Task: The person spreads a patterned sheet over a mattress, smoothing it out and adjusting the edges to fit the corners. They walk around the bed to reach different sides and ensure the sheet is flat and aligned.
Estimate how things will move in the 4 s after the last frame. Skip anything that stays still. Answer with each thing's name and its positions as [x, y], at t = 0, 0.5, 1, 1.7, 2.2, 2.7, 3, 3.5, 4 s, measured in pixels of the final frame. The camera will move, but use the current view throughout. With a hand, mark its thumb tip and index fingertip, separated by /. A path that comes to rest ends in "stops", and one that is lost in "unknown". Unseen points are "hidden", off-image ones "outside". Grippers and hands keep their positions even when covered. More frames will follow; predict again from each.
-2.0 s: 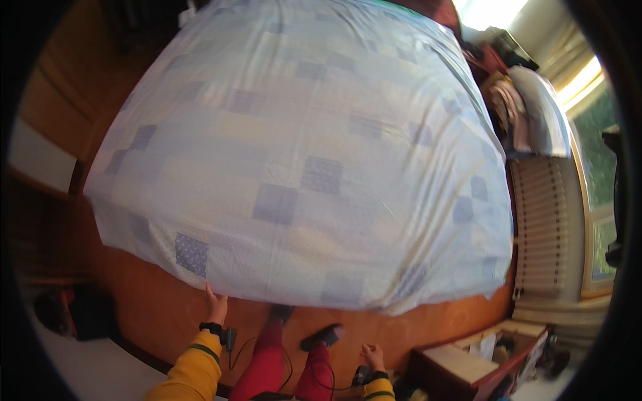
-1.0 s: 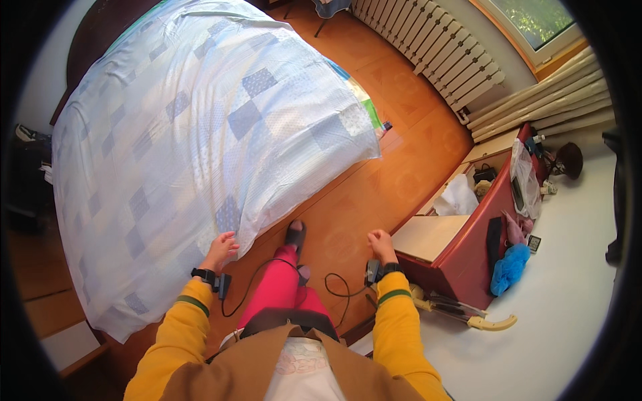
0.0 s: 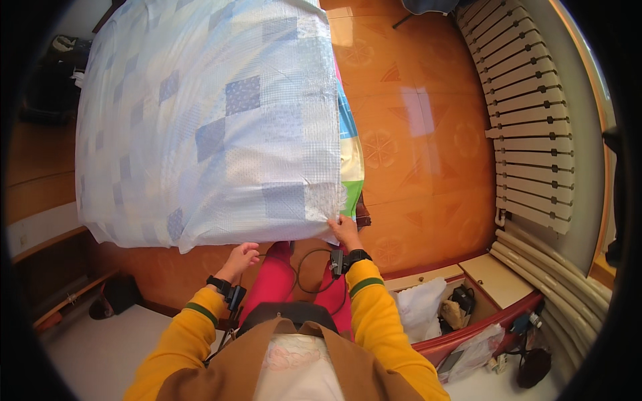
blue patchwork bed sheet: [191, 105] [197, 121] [215, 115] [189, 113] [190, 122] [196, 131] [190, 145] [201, 161] [199, 165]
left hand: [257, 251]/[259, 246] [313, 253]/[316, 247] [335, 250]/[335, 246] [357, 257]/[350, 253] [349, 230]/[331, 234] [327, 227]/[322, 226] [332, 222]/[324, 222] [345, 228]/[341, 222] [382, 231]/[382, 228]
right hand: [328, 221]/[337, 224] [386, 220]/[387, 222] [385, 174]/[387, 172] [356, 99]/[353, 103] [370, 83]/[373, 91] [362, 97]/[368, 102] [368, 95]/[374, 103] [373, 118]/[373, 125] [380, 123]/[386, 130]

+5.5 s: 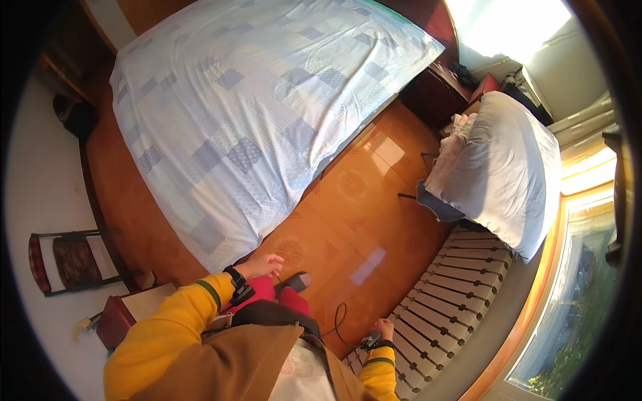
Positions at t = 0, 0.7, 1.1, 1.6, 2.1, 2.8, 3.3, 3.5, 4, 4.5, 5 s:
blue patchwork bed sheet: [241, 100] [241, 100] [241, 100] [241, 100] [241, 100] [241, 100] [354, 42] [354, 42] [353, 45] [355, 50] [340, 44]
left hand: [280, 266]/[282, 262] [312, 184]/[311, 184] [371, 146]/[369, 147] [329, 140]/[325, 143] [364, 85]/[361, 88] [395, 86]/[388, 84] [397, 85]/[394, 84] [399, 87]/[397, 86] [404, 86]/[402, 86] [396, 94]/[395, 93] [405, 94]/[403, 95]
right hand: [378, 318]/[375, 319] [402, 255]/[399, 253] [415, 202]/[410, 202] [419, 136]/[416, 138] [437, 104]/[434, 106] [440, 62]/[441, 65] [443, 62]/[443, 66] [445, 62]/[446, 67] [447, 63]/[446, 67] [443, 65]/[445, 68] [449, 66]/[450, 69]

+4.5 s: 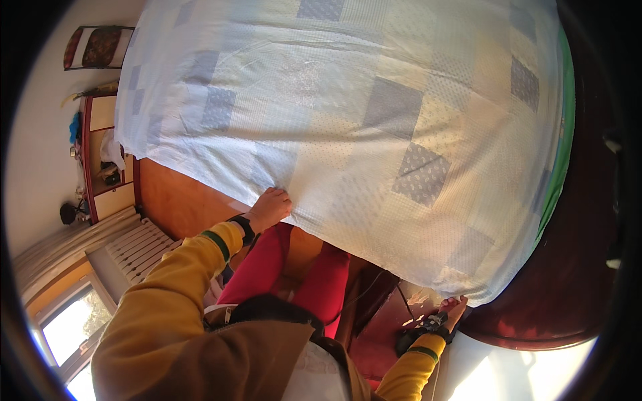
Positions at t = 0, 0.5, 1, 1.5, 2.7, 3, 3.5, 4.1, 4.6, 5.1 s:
blue patchwork bed sheet: [336, 100] [333, 65] [357, 25] [391, 30] [449, 9] [464, 8] [459, 9] [447, 13] outside outside
left hand: [287, 215]/[286, 212] [293, 230]/[291, 228] [328, 146]/[335, 124] [400, 69]/[394, 45] [407, 76]/[402, 50] [405, 75]/[402, 49] [408, 72]/[402, 48] [406, 74]/[401, 49] [403, 79]/[399, 53] [404, 79]/[399, 53]
right hand: [464, 296]/[455, 300] [465, 308]/[457, 309] [427, 200]/[455, 183] [425, 186]/[458, 181] [516, 67]/[532, 63] [561, 104]/[566, 103] [548, 103]/[551, 103] [545, 85]/[547, 91] [559, 89]/[558, 92] [565, 102]/[571, 103]

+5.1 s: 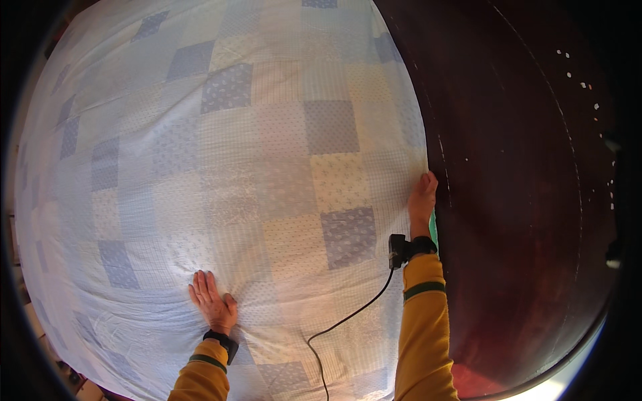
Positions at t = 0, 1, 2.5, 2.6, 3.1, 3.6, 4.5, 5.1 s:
blue patchwork bed sheet: [216, 180] [210, 166] [235, 231] [234, 236] [236, 250] [235, 250] [238, 246] [188, 249]
right hand: [420, 178]/[428, 170] [336, 119]/[357, 101] [412, 298]/[429, 291] [413, 295]/[427, 289] [422, 295]/[426, 296] [439, 293]/[435, 290] [294, 280]/[305, 251] [307, 302]/[308, 279]

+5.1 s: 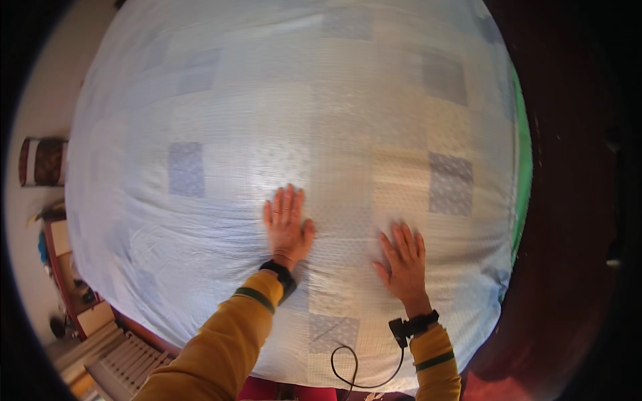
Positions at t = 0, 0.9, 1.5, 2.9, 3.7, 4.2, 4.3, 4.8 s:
blue patchwork bed sheet: [276, 165] [229, 151] [275, 181] [324, 259] [217, 200] [253, 101] stops
left hand: [307, 220]/[298, 190] [399, 227]/[388, 199] [333, 281]/[323, 252] [309, 358]/[313, 330] [240, 360]/[239, 345] [198, 366]/[197, 358] [199, 373]/[197, 366] [201, 374]/[198, 365]
right hand: [389, 252]/[399, 225] [390, 254]/[396, 227] [380, 254]/[387, 230] [397, 353]/[417, 339] [399, 362]/[421, 350] [349, 369]/[360, 359] [349, 364]/[358, 354] [332, 343]/[342, 329]

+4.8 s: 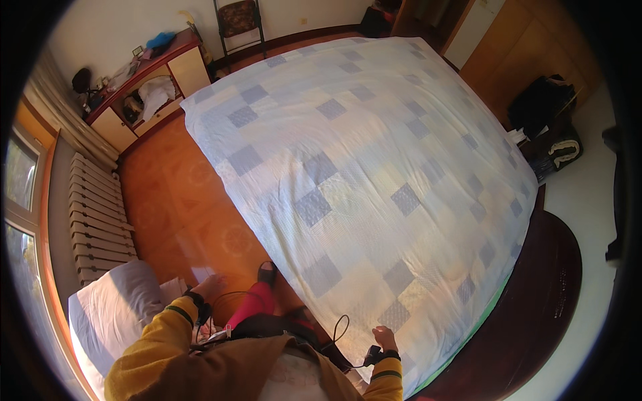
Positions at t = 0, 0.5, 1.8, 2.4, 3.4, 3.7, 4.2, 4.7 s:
blue patchwork bed sheet: [376, 180] [376, 180] [309, 99] [314, 102] [328, 114] [328, 115] [339, 144] [341, 126]
left hand: [227, 286]/[227, 278] [243, 166]/[235, 156] [276, 130]/[274, 120] [275, 135]/[274, 124] [272, 135]/[270, 125] [271, 135]/[269, 125] [270, 131]/[268, 121] [270, 127]/[268, 117]
right hand: [372, 330]/[376, 327] [337, 297]/[343, 298] [310, 95]/[313, 84] [316, 109]/[315, 100] [361, 105]/[365, 103] [368, 111]/[376, 109] [399, 183]/[412, 180] [321, 109]/[324, 100]

